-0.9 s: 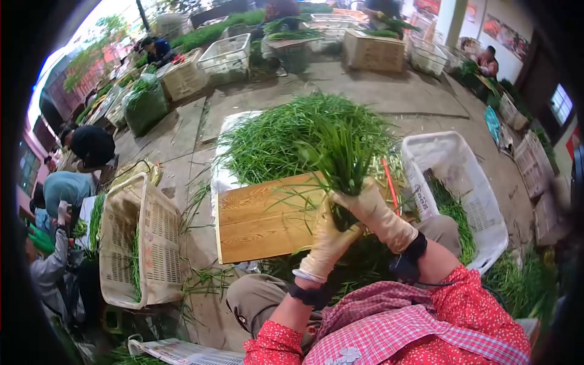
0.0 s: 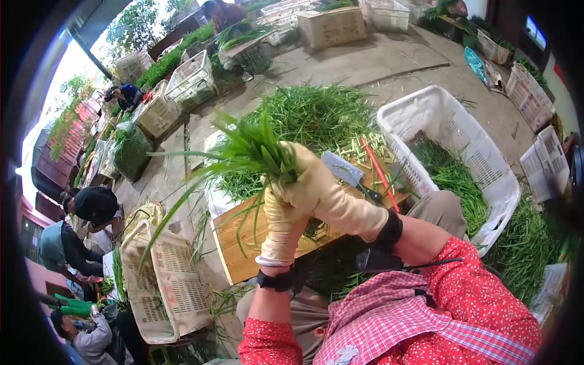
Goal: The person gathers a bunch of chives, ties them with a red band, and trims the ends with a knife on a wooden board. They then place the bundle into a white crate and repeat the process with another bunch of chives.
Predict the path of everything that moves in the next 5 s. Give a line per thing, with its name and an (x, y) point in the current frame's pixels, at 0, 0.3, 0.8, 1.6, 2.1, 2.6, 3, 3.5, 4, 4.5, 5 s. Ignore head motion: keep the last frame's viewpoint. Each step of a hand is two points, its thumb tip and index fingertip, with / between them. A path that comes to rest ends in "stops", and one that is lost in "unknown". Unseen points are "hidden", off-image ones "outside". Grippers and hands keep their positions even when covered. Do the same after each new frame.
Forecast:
bunch of green chives: (272, 164) (260, 190) (252, 204) (261, 214) (246, 214) (255, 232) (280, 241) (289, 252) (259, 243) (250, 258) (210, 226)
left hand: (303, 188)/(296, 168) (291, 193)/(286, 177) (267, 205)/(263, 190) (250, 198)/(251, 192) (232, 193)/(238, 195) (242, 210)/(252, 211) (263, 224)/(263, 213) (225, 215)/(224, 205) (180, 222)/(184, 219) (171, 221)/(178, 222) (157, 215)/(166, 219)
right hand: (265, 179)/(263, 157) (262, 200)/(260, 173) (268, 233)/(260, 172) (325, 236)/(317, 208) (317, 252)/(305, 241) (325, 251)/(321, 231) (314, 232)/(295, 203) (335, 244)/(320, 253) (354, 241)/(331, 252) (356, 275)/(347, 269) (370, 281)/(362, 261)

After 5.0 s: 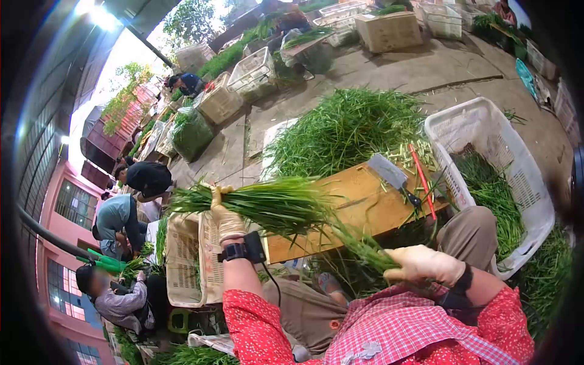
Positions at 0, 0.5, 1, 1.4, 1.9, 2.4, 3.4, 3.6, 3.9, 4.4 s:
bunch of green chives: (260, 203) (267, 187) (272, 195) (299, 214) (292, 226) (258, 224) (285, 233) (282, 231) (284, 235) (270, 239)
left hand: (215, 186)/(222, 191) (256, 168)/(264, 171) (247, 171)/(251, 172) (248, 177)/(255, 182) (222, 190)/(227, 187) (200, 208)/(206, 207) (235, 219)/(247, 214) (239, 218)/(251, 215) (219, 223)/(229, 220) (209, 226)/(220, 224)
right hand: (390, 275)/(387, 255) (327, 242)/(313, 227) (363, 243)/(358, 226) (323, 192)/(307, 198) (375, 239)/(356, 245) (381, 248)/(374, 253) (338, 231)/(335, 222) (342, 227)/(340, 222) (366, 238)/(368, 234) (347, 225)/(346, 209)

